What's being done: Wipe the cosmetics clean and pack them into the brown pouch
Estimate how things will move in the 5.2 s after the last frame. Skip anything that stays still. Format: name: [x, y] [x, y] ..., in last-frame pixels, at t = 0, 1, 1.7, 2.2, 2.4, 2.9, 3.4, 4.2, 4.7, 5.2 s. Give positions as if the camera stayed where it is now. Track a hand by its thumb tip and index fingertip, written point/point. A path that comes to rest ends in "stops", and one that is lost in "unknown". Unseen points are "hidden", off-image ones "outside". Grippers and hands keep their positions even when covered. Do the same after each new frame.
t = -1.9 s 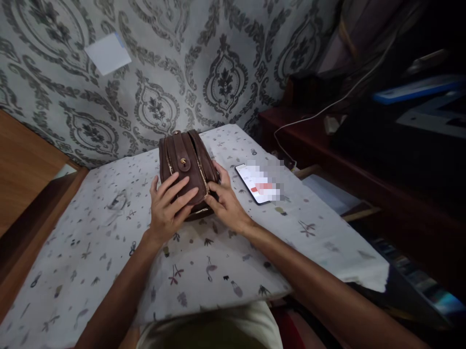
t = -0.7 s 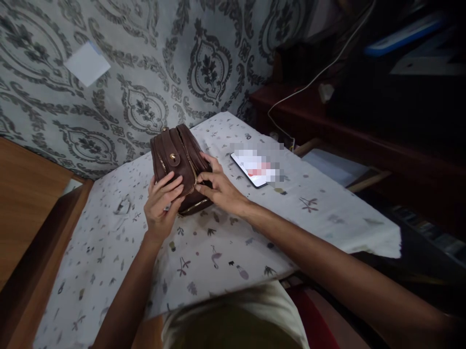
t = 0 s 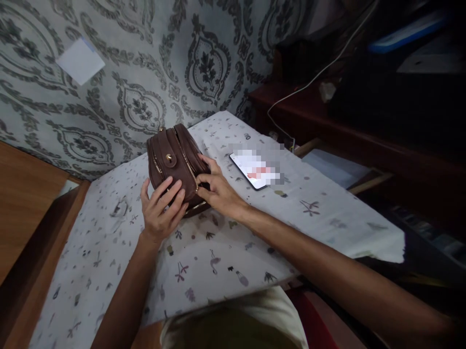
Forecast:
left hand: [184, 203]/[189, 195] [197, 210]/[178, 177] [164, 188]/[168, 180] [177, 197]/[186, 191] [178, 200]/[188, 193] [184, 200]/[191, 192] [181, 197]/[185, 191] [183, 196]/[187, 192] [175, 185]/[181, 186] [182, 189]/[185, 191]
right hand: [196, 188]/[193, 192] [182, 141]/[179, 132] [187, 186]/[191, 193] [185, 186]/[192, 195] [183, 185]/[192, 194] [189, 186]/[190, 193] stops

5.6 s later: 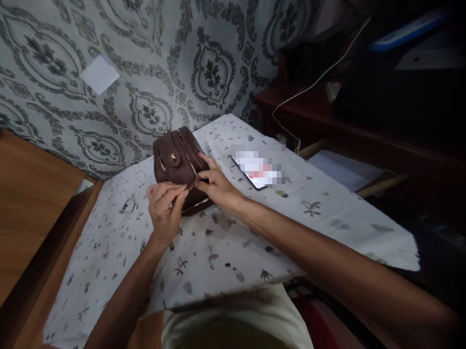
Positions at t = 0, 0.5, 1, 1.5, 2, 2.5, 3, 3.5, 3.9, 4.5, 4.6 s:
left hand: [186, 189]/[188, 189] [187, 192]/[190, 188] [184, 194]/[190, 186] [183, 192]/[187, 185] [183, 192]/[187, 185] [186, 190]/[190, 182] [185, 189]/[186, 183] [179, 183]/[182, 181] [181, 185]/[184, 184] [186, 191]/[187, 186] [186, 191]/[188, 185]
right hand: [192, 182]/[193, 189] [194, 183]/[195, 189] [194, 183]/[190, 186] [197, 181]/[189, 179] stops

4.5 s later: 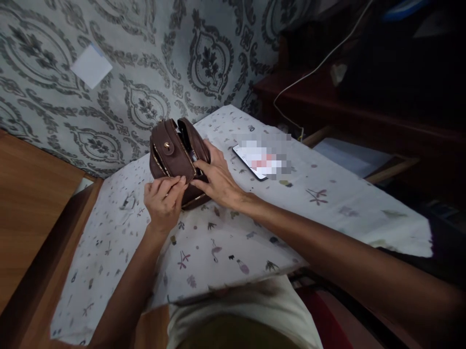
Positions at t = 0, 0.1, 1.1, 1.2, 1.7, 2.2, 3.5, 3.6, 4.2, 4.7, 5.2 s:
brown leather pouch: [180, 161] [180, 161] [181, 163] [180, 162] [177, 162] [185, 167] [195, 169] stops
left hand: [185, 184]/[187, 178] [186, 184]/[188, 177] [169, 186]/[166, 173] [164, 181]/[154, 163] [165, 170]/[154, 151] [154, 143]/[156, 137] [160, 131]/[169, 136] [162, 131]/[167, 134] stops
right hand: [191, 181]/[189, 169] [189, 182]/[189, 169] [203, 166]/[196, 164] [202, 163]/[195, 159] [192, 158]/[184, 145] [170, 123]/[170, 125] [149, 132]/[160, 137] [150, 139]/[158, 136] [153, 144]/[160, 136] stops

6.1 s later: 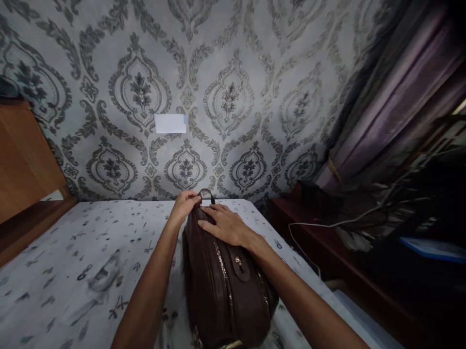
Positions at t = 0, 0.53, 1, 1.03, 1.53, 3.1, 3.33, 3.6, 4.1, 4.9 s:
left hand: [201, 198]/[200, 201] [217, 192]/[215, 193] [217, 197]/[214, 193] [217, 196]/[214, 192] unknown
right hand: [198, 222]/[200, 209] [198, 223]/[200, 210] [199, 223]/[204, 212] [199, 223]/[204, 212] [200, 223]/[203, 215] [203, 230]/[205, 214] [203, 229]/[204, 216] [203, 230]/[206, 221] [202, 230]/[205, 220] [203, 233]/[204, 215]

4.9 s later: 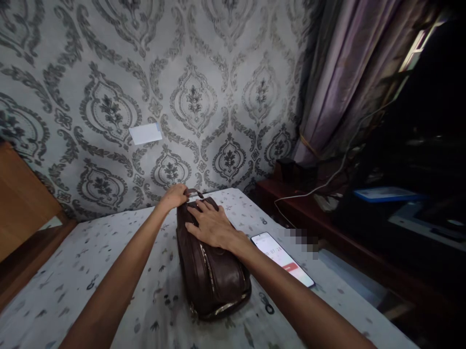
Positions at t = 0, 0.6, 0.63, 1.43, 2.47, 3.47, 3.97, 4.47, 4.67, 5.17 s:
right hand: [185, 223]/[187, 208] [185, 223]/[186, 212] [185, 223]/[186, 212] [183, 228]/[187, 210] [184, 229]/[187, 212] [184, 230]/[188, 215] [184, 232]/[189, 213] [187, 235]/[190, 213] stops

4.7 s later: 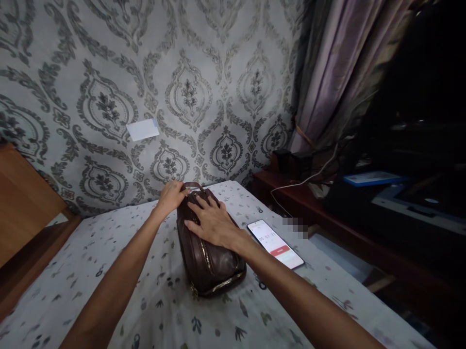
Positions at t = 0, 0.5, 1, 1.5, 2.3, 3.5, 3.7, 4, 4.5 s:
left hand: [187, 190]/[184, 194] [202, 191]/[200, 190] [204, 187]/[202, 191] [200, 191]/[197, 192] [184, 195]/[183, 195] [207, 193]/[204, 194] [208, 196]/[205, 199] [202, 197]/[200, 197] [188, 195]/[185, 200]
right hand: [186, 222]/[188, 202] [186, 223]/[189, 206] [187, 225]/[191, 211] [187, 225]/[191, 209] [189, 225]/[191, 209] [190, 230]/[195, 216] stops

